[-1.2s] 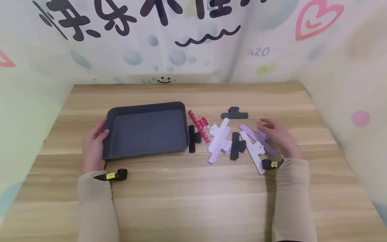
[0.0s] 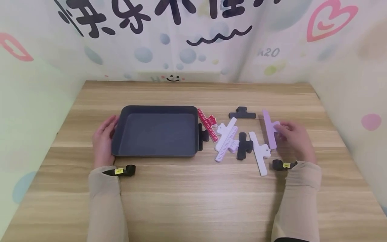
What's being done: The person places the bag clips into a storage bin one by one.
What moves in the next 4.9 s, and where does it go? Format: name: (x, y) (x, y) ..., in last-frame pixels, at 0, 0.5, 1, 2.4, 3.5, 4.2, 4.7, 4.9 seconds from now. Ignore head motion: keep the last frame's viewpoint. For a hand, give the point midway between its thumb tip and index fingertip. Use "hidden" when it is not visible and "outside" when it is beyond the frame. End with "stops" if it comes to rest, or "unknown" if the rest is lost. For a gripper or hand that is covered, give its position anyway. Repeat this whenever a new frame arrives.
plain purple bag clip: (270, 129) (261, 117) (241, 116) (201, 117) (184, 127) (185, 133) (184, 135) (183, 136)
right hand: (275, 126) (265, 113) (247, 112) (207, 114) (189, 123) (187, 126) (186, 128) (185, 130)

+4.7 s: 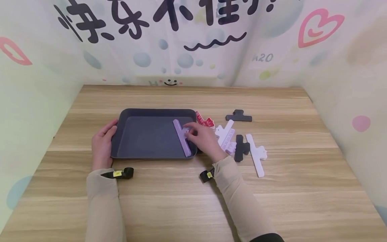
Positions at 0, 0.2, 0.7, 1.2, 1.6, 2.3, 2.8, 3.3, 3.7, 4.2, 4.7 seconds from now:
white bag clip: (224, 134) (224, 134) (224, 134) (224, 134) (224, 134) (224, 134) (224, 134) (224, 134) (233, 126) (235, 127) (230, 130)
lavender bag clip with printed text: (229, 144) (229, 144) (229, 144) (229, 144) (229, 144) (229, 144) (229, 144) (229, 144) (220, 152) stops
right hand: (184, 130) (183, 132) (183, 133) (183, 132) (184, 131) (199, 121) (206, 123) (205, 127) (208, 126) (207, 125) (201, 133)

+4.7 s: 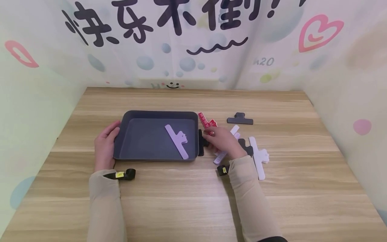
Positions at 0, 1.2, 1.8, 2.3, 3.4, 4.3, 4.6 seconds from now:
small black bag clip: (202, 143) (203, 136) (204, 130) (199, 128) (188, 130) stops
white bag clip: (232, 132) (224, 132) stops
lavender bag clip with printed text: (222, 155) (221, 146) stops
right hand: (202, 135) (206, 126) (209, 121) (204, 121) (190, 130) stops

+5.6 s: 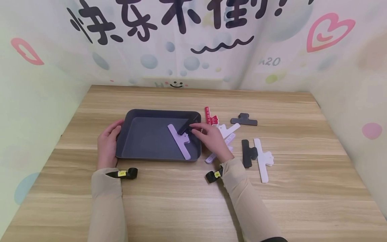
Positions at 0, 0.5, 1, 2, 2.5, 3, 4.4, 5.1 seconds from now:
white bag clip: (227, 132) (227, 132) (227, 132) (227, 132) (227, 132) (227, 132) (227, 132) (224, 140)
right hand: (190, 129) (190, 129) (188, 133) (188, 133) (191, 130) (206, 121) (215, 124) (215, 126)

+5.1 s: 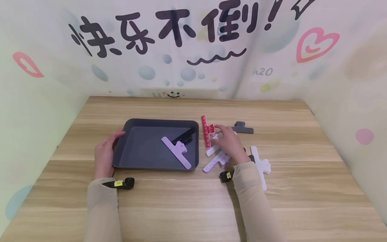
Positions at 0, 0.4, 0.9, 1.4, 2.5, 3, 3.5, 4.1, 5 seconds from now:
white bag clip: (217, 146) (217, 145) (214, 142) (217, 138) (220, 133) (213, 129) (204, 126) (192, 129) (172, 139)
right hand: (212, 133) (213, 137) (216, 138) (218, 134) (222, 128) (218, 124) (210, 123) (199, 126) (180, 137)

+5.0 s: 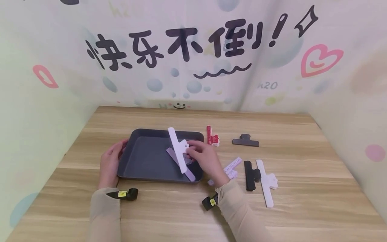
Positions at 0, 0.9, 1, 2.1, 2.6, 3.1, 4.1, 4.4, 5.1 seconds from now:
white bag clip: (179, 149) (175, 156) (174, 157) (175, 164) (173, 164) (171, 166) (168, 169) stops
right hand: (185, 146) (180, 152) (180, 153) (179, 158) (178, 158) (176, 161) (178, 158) (180, 155) (194, 143)

